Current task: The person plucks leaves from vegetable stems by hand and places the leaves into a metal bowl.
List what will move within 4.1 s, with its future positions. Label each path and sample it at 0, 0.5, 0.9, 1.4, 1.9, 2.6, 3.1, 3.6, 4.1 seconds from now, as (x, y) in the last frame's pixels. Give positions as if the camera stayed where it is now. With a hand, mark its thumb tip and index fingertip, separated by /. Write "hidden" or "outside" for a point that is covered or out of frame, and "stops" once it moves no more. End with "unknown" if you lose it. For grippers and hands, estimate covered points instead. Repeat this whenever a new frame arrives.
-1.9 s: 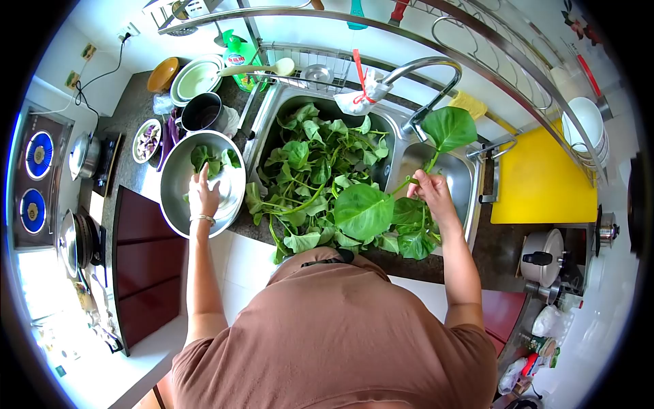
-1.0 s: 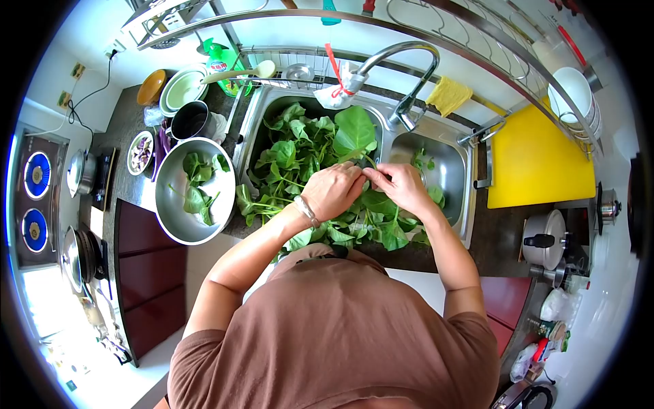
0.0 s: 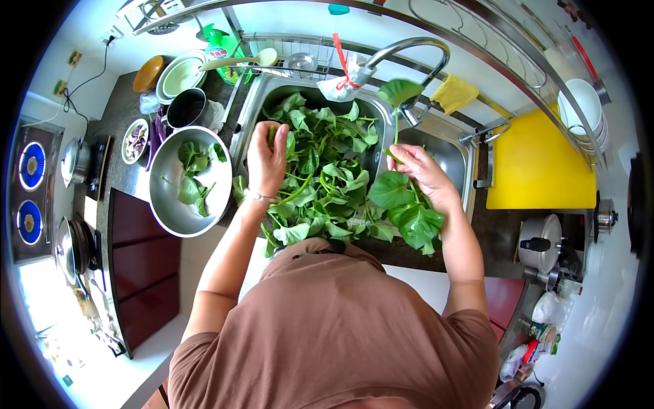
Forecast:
leafy green vegetable stem: (407, 186) (393, 204) (389, 201) (421, 185) (411, 178) (376, 179) (377, 161) (422, 169) (381, 184)
plucked green leaves: hidden (350, 136) (277, 142) (198, 155) (196, 195) stops
left hand: (283, 126)/(280, 131) (352, 164)/(372, 156) (338, 172)/(345, 165) (200, 137)/(199, 133) (321, 173)/(332, 160) (359, 174)/(356, 171) (321, 145)/(325, 151) (300, 155)/(303, 162) (368, 173)/(375, 179)
right hand: (392, 146)/(389, 165) (365, 169)/(368, 192) (363, 168)/(363, 185) (429, 137)/(419, 150) (418, 139)/(405, 149) (382, 169)/(383, 152) (371, 152)/(373, 146) (423, 148)/(413, 143) (382, 171)/(378, 171)

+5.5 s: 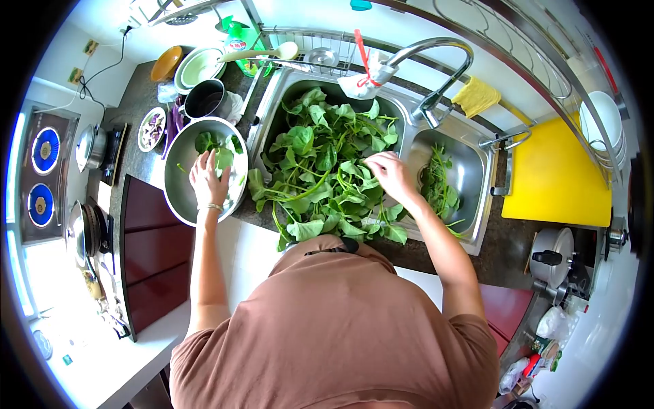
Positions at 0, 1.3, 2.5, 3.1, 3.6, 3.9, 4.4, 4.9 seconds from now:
leafy green vegetable stem: hidden (434, 167) (370, 185) (370, 195) (379, 181) (374, 183) (382, 188) (389, 197)
left hand: (227, 169)/(213, 151) (289, 174)/(287, 154) (331, 175)/(341, 173) (348, 206)/(338, 220) (335, 167)/(334, 186) (325, 161)/(327, 173) (320, 150)/(323, 153) (363, 184)/(359, 189)
right hand: (369, 165)/(367, 162) (453, 145)/(440, 141) (373, 182)/(387, 207) (367, 189)/(389, 204) (365, 175)/(378, 200) (360, 175)/(369, 194) (377, 182)/(378, 196) (378, 183)/(373, 184)

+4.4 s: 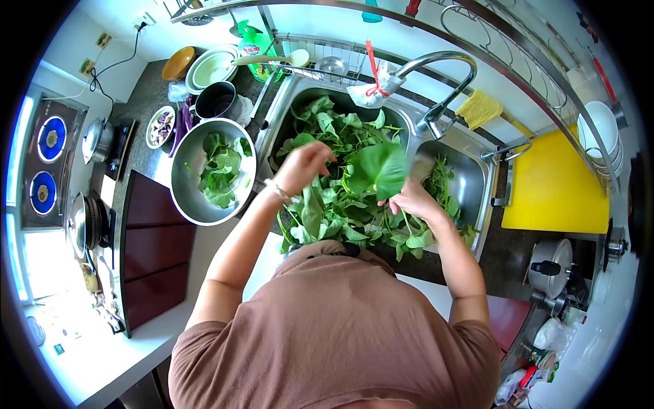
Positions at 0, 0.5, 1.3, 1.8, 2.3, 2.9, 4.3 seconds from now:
leafy green vegetable stem: (386, 194) (393, 202) (410, 196) (388, 202) (401, 206) (477, 193) (412, 185)
left hand: (328, 155)/(331, 158) (368, 189)/(364, 194) (292, 146)/(297, 160) (356, 188)/(374, 167) (326, 160)/(328, 160) (229, 170)/(221, 160) (383, 204)/(380, 201)
right hand: (381, 188)/(382, 202) (382, 189)/(378, 189) (393, 174)/(391, 191) (371, 188)/(375, 205) (373, 184)/(375, 204) (477, 147)/(464, 161) (398, 144)/(389, 148)

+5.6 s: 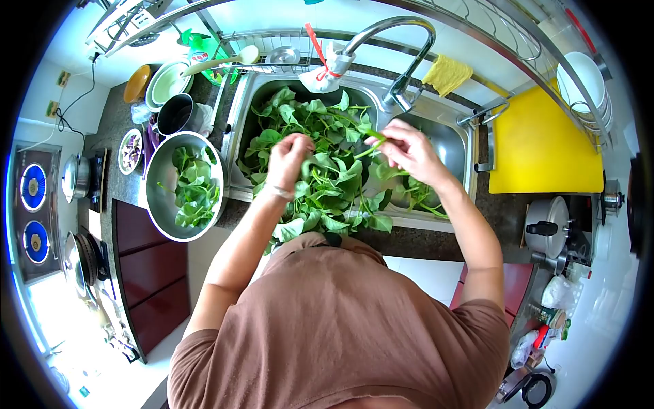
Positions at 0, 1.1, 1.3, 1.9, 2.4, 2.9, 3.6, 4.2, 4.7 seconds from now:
leafy green vegetable stem: (393, 164) (410, 165) hidden hidden hidden hidden hidden hidden hidden
leafy green vegetable stem: hidden (280, 167) (282, 165) (368, 139) (362, 167) (338, 172) (362, 187) (344, 197) (359, 180)
left hand: (304, 138)/(312, 142) (209, 187)/(192, 169) (208, 198)/(191, 182) (255, 169)/(247, 146) (289, 173)/(292, 159) (307, 170)/(306, 153) (280, 158)/(288, 169) (333, 194)/(330, 194) (234, 141)/(246, 143)
right hand: (379, 149)/(372, 142) (295, 154)/(288, 142) (297, 156)/(299, 148) (382, 124)/(376, 127) (364, 169)/(358, 170) (342, 165)/(345, 187) (361, 182)/(354, 168) (340, 188)/(342, 202) (368, 162)/(359, 172)

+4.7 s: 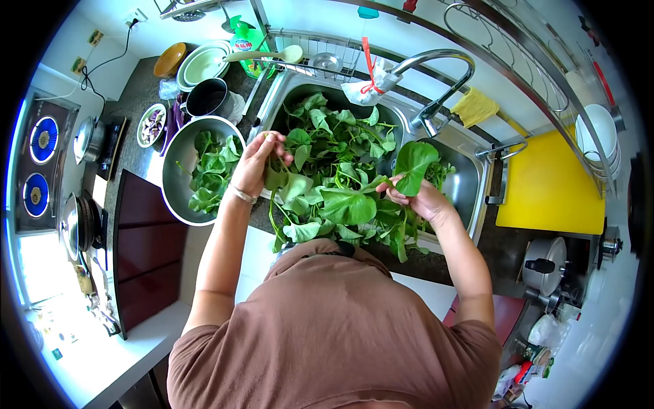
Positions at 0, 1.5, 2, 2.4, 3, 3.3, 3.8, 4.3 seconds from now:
leafy green vegetable stem: (386, 194) (418, 181) (452, 191) (428, 181) (389, 185) (387, 180) (391, 191) (400, 189)
plucked green leaves: (286, 179) (278, 163) (226, 156) (218, 164) stops
heart-shaped green leaf: hidden hidden (496, 151) (418, 130) (335, 153) (334, 158) (356, 188) (360, 189)
left hand: (272, 134)/(284, 139) (239, 134)/(248, 143) (220, 162)/(211, 147) (317, 172)/(321, 160) (374, 185)/(372, 183) (344, 161)/(350, 171) (360, 209)/(364, 197) (362, 224)/(368, 203)
right hand: (397, 179)/(387, 187) (420, 156)/(417, 153) (463, 172)/(458, 165) (437, 158)/(436, 158) (389, 166)/(383, 159) (393, 176)/(385, 167) (381, 207)/(382, 196) (388, 206)/(390, 199)

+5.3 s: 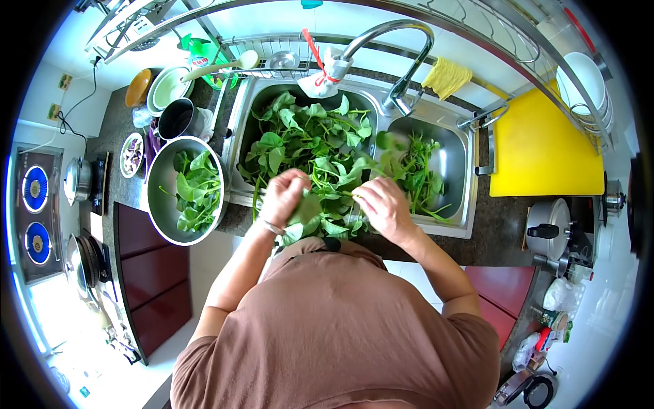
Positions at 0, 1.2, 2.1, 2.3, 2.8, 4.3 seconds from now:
leafy green vegetable stem: (257, 192) (252, 201) (260, 192) (296, 186) (402, 134) (425, 152)
heart-shaped green leaf: (305, 209) (192, 188) hidden hidden hidden hidden
left hand: (302, 179)/(310, 183) (256, 214)/(244, 201) (245, 193)/(253, 178) (285, 185)/(299, 176) (230, 181)/(247, 171) (237, 174)/(247, 170)
right hand: (357, 199)/(359, 193) (314, 180)/(305, 178) (336, 160)/(342, 123) (334, 172)/(330, 147) (447, 139)/(446, 122) (455, 138)/(444, 142)

